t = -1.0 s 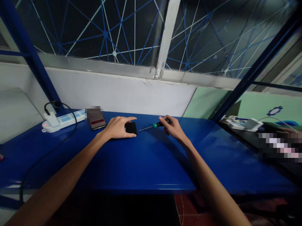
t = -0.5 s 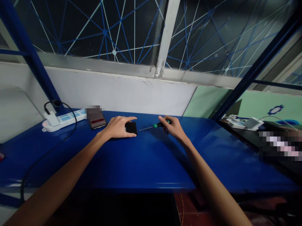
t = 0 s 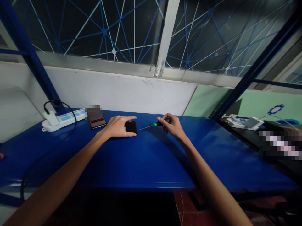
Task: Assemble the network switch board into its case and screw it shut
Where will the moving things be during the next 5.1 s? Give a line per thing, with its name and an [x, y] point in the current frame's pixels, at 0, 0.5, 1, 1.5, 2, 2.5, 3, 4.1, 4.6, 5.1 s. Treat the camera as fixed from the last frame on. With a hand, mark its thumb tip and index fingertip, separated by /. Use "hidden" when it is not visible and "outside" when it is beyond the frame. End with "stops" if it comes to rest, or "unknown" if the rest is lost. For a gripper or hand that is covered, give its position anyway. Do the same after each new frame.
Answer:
green and black screwdriver: [156, 124] [156, 125] [156, 125] [155, 125] [156, 125] [156, 125] [156, 125] [155, 127] [155, 127] [162, 121]
right hand: [158, 118]/[163, 122] [158, 119]/[163, 123] [158, 121]/[162, 119] [161, 119]/[162, 118] [162, 115]/[162, 121] [161, 116]/[163, 122] [158, 119]/[162, 121] [155, 126]/[160, 120] [156, 122]/[160, 123] [164, 114]/[169, 118]

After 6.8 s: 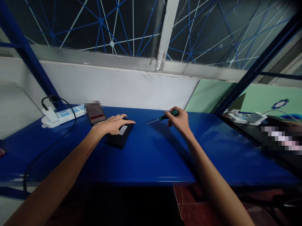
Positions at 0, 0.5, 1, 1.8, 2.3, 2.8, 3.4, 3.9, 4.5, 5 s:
black network switch case: [120, 134] [124, 135] [129, 134] [129, 135] [129, 135] [129, 135] [129, 135] [129, 135] [130, 130] [127, 127]
green and black screwdriver: [162, 118] [163, 117] [164, 116] [159, 117] [159, 117] [158, 118] [157, 118] [164, 115] [169, 112] [165, 114]
left hand: [115, 128]/[134, 122] [115, 132]/[135, 125] [122, 140]/[125, 127] [140, 127]/[140, 126] [140, 125]/[138, 127] [140, 126]/[137, 127] [140, 126]/[136, 126] [139, 145]/[146, 127] [142, 139]/[148, 121] [139, 132]/[144, 116]
right hand: [165, 111]/[168, 115] [166, 111]/[169, 115] [167, 110]/[170, 114] [162, 111]/[166, 116] [162, 110]/[167, 115] [161, 110]/[165, 115] [159, 112]/[164, 115] [168, 108]/[172, 112] [174, 106]/[177, 110] [169, 107]/[173, 112]

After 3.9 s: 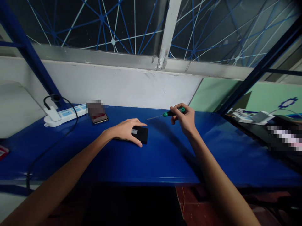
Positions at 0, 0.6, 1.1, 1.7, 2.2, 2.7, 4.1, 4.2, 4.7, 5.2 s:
black network switch case: [131, 134] [131, 129] [129, 126] [130, 127] [128, 127] [126, 130] [126, 133] [126, 133] [123, 131] [122, 130]
green and black screwdriver: [167, 114] [172, 111] [167, 114] [166, 114] [163, 113] [160, 120] [159, 124] [159, 125] [154, 125] [155, 125]
left hand: [141, 145]/[148, 126] [144, 138]/[149, 120] [141, 132]/[145, 116] [142, 133]/[146, 117] [142, 133]/[145, 117] [139, 137]/[144, 121] [142, 142]/[144, 126] [142, 142]/[144, 126] [140, 139]/[141, 125] [140, 141]/[143, 122]
right hand: [171, 107]/[174, 111] [177, 105]/[180, 109] [172, 106]/[176, 111] [171, 107]/[174, 111] [171, 109]/[172, 107] [166, 107]/[166, 117] [160, 122]/[164, 123] [160, 123]/[165, 123] [156, 126]/[161, 125] [156, 124]/[161, 125]

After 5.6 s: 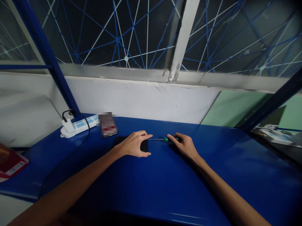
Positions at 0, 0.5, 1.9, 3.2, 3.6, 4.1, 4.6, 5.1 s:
green and black screwdriver: [167, 139] [167, 142] [167, 142] [167, 143] [167, 143] [167, 143] [176, 138] [174, 141]
right hand: [168, 135]/[172, 143] [167, 140]/[175, 144] [168, 142]/[171, 143] [170, 140]/[174, 146] [169, 139]/[176, 147] [169, 140]/[178, 147] [178, 133]/[186, 142] [176, 136]/[185, 144]

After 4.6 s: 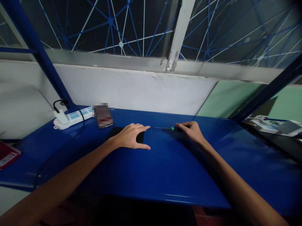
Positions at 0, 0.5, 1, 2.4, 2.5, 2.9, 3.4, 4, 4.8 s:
black network switch case: [127, 137] [126, 136] [126, 136] [126, 136] [126, 136] [126, 136] [126, 136] [131, 130] [131, 129]
green and black screwdriver: [173, 129] [170, 131] [167, 134] [167, 132] [167, 132] [167, 132] [168, 131] [173, 129] [168, 133]
left hand: [149, 149]/[151, 127] [150, 144]/[150, 131] [149, 137]/[149, 136] [147, 132]/[151, 130] [147, 132]/[150, 129] [146, 131]/[150, 129] [148, 134]/[151, 123] [145, 140]/[149, 119] [144, 136]/[148, 116]
right hand: [175, 123]/[182, 132] [173, 126]/[181, 134] [169, 128]/[180, 137] [170, 127]/[180, 136] [171, 127]/[180, 135] [171, 127]/[177, 136] [172, 127]/[178, 136] [176, 123]/[184, 134] [172, 128]/[179, 137]

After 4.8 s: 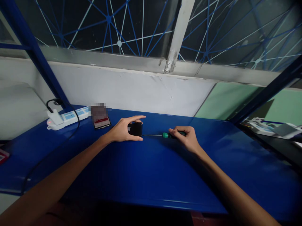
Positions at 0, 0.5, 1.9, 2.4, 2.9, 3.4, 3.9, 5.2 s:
black network switch case: [127, 131] [126, 132] [124, 135] stops
green and black screwdriver: [166, 135] [163, 135] [161, 137] stops
left hand: [141, 138]/[146, 117] [142, 139]/[145, 120] [141, 142]/[145, 125] stops
right hand: [169, 129]/[177, 139] [168, 135]/[170, 133] [163, 132]/[169, 139] [163, 133]/[166, 137] [162, 135]/[166, 135] [162, 137]/[165, 137] [163, 134]/[173, 142] [163, 131]/[170, 140]

